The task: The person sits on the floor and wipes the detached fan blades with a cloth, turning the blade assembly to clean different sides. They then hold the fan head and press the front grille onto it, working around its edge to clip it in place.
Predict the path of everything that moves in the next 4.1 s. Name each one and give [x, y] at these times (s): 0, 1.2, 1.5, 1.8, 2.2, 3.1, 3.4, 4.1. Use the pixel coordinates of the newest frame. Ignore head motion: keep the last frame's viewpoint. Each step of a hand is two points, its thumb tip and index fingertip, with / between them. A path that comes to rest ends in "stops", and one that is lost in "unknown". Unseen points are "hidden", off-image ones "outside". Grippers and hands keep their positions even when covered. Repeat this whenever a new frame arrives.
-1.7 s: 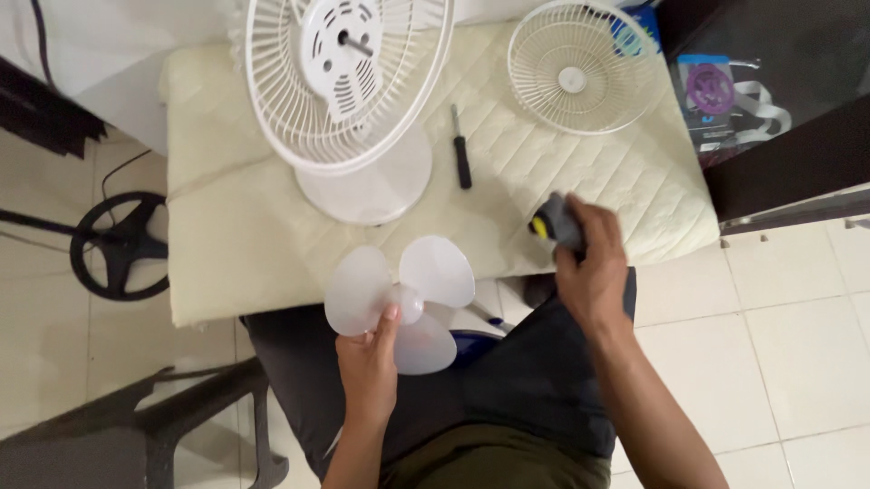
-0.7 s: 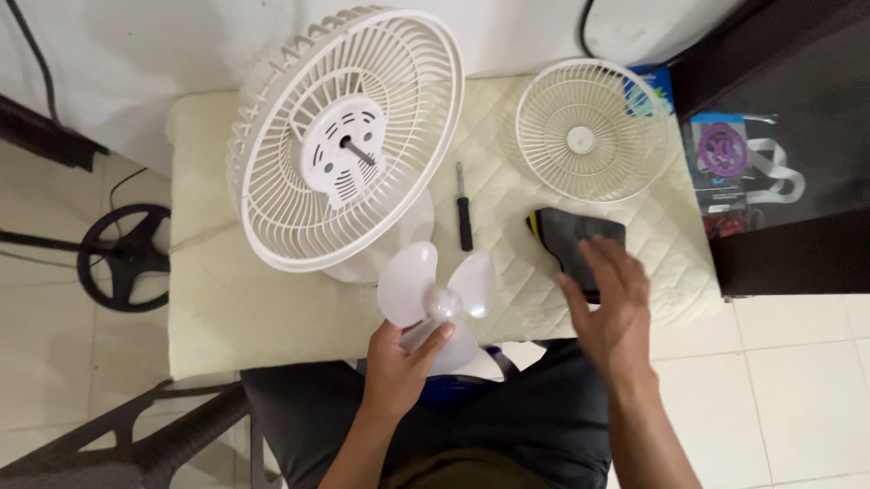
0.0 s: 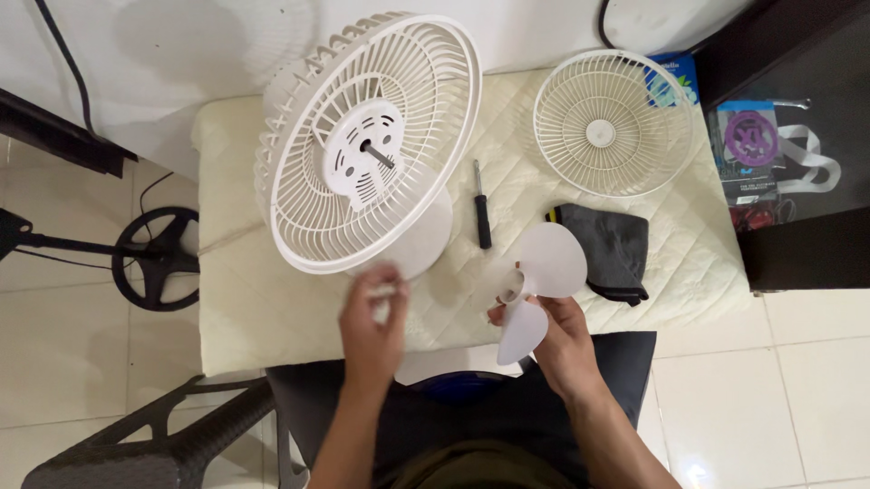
translucent white fan blades: [527, 285] [520, 308] [517, 302] [509, 291] [509, 278] [534, 303] [543, 309] [509, 291]
white desk fan body with rear grille: [370, 163] [391, 249] [390, 265] [401, 267] [410, 270] [446, 304] [457, 309] [440, 291]
left hand: [406, 287]/[397, 263] [403, 277]/[401, 263] [412, 298]/[413, 287] [384, 295]/[390, 284] [302, 236]/[299, 203] [386, 271]/[376, 245] [387, 281]/[380, 252] [384, 261]/[372, 231]
right hand: [530, 304]/[518, 274] [528, 332]/[515, 280] [514, 326]/[523, 271] [506, 319]/[530, 272] [500, 310]/[531, 257] [523, 330]/[543, 278] [534, 331]/[546, 298] [510, 313]/[518, 278]

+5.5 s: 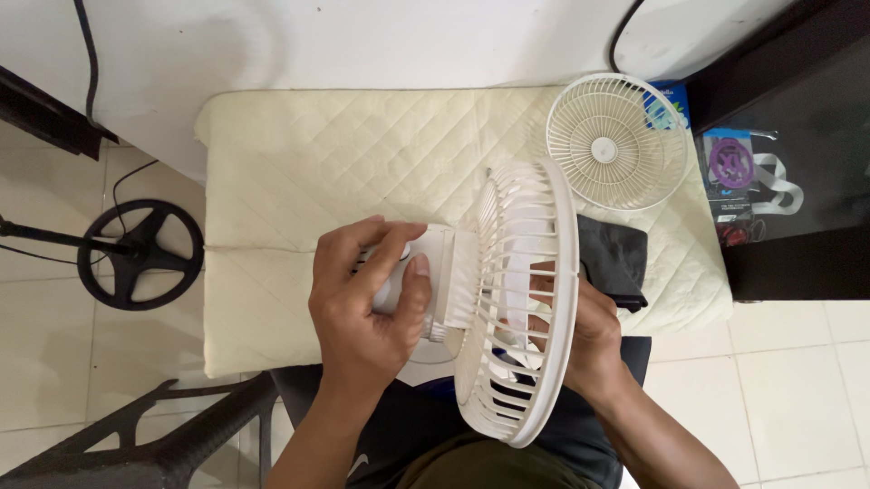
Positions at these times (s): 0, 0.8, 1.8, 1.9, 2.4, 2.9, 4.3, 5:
translucent white fan blades: [522, 295] [528, 286] [507, 310] [508, 311] [511, 312] [512, 314] [483, 313] [483, 314]
white desk fan body with rear grille: [470, 292] [483, 288] [466, 304] [466, 304] [474, 314] [477, 313] [464, 307] [454, 307]
left hand: [425, 256]/[413, 229] [445, 243]/[433, 214] [426, 249]/[415, 225] [428, 254]/[415, 228] [419, 257]/[427, 237] [420, 258]/[432, 241] [422, 250]/[419, 221] [409, 250]/[408, 222]
right hand: [507, 326]/[517, 285] [509, 311]/[522, 268] [492, 336]/[510, 284] [496, 334]/[506, 293] [508, 347]/[516, 311] [511, 349]/[507, 329] [508, 328]/[498, 311] [486, 340]/[504, 303]

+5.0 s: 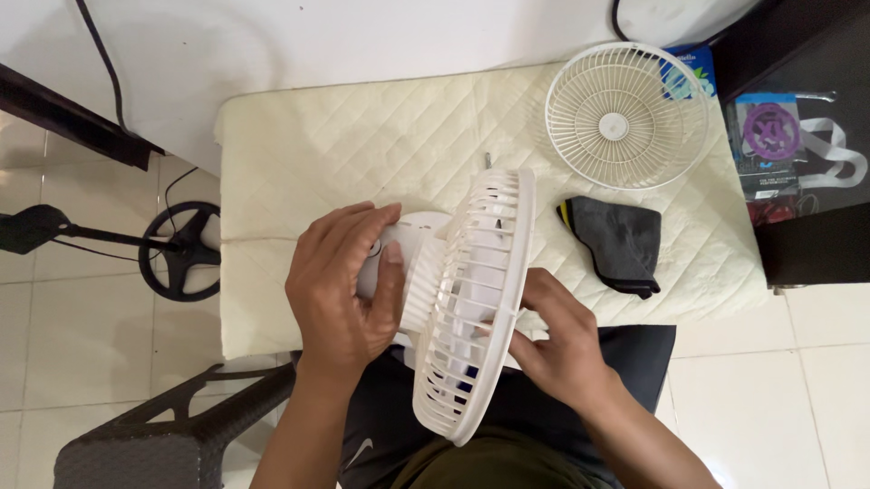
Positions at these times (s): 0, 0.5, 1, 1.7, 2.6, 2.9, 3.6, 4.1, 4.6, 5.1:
translucent white fan blades: [480, 302] [491, 305] [494, 304] [478, 303] [460, 306] [462, 305] [472, 302] [478, 304] stops
left hand: [393, 237]/[390, 210] [399, 249]/[398, 203] [399, 246]/[398, 203] [388, 239]/[395, 194] [363, 225]/[363, 184] [362, 225]/[369, 195] [384, 223]/[380, 208] [390, 224]/[385, 206] [379, 216]/[382, 203] [374, 215]/[383, 205]
right hand: [484, 327]/[500, 290] [487, 327]/[499, 289] [488, 329]/[503, 278] [508, 313]/[505, 302] [459, 336]/[488, 281] [470, 335]/[489, 294] [469, 325]/[493, 278] [504, 314]/[527, 324] [498, 323]/[518, 275] [492, 327]/[510, 285]

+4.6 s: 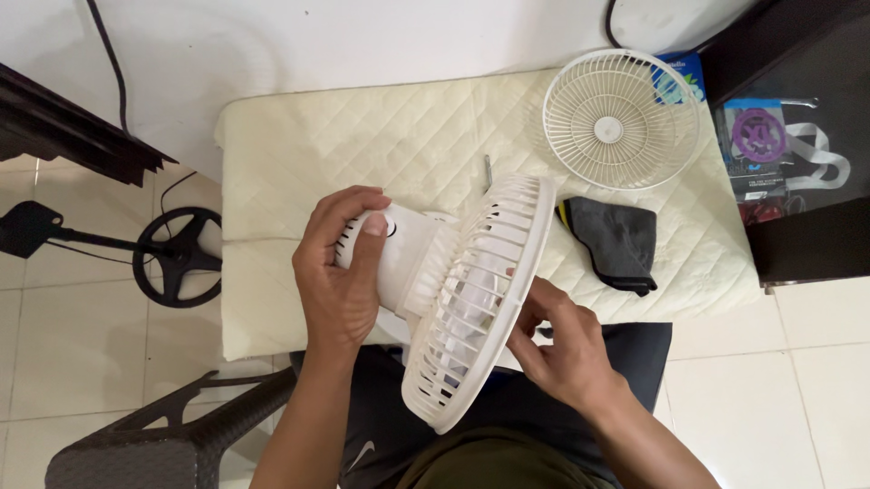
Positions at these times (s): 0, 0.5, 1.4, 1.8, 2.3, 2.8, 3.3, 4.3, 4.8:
left hand: [383, 215]/[385, 203] [378, 214]/[386, 205] [365, 212]/[383, 203] [370, 213]/[384, 204] stops
right hand: [498, 322]/[518, 275] [492, 327]/[510, 285] [494, 327]/[515, 278] [504, 310]/[493, 271] [505, 314]/[520, 262] [519, 318]/[505, 300] [518, 320]/[506, 302] [511, 317]/[529, 251] [508, 322]/[504, 300]

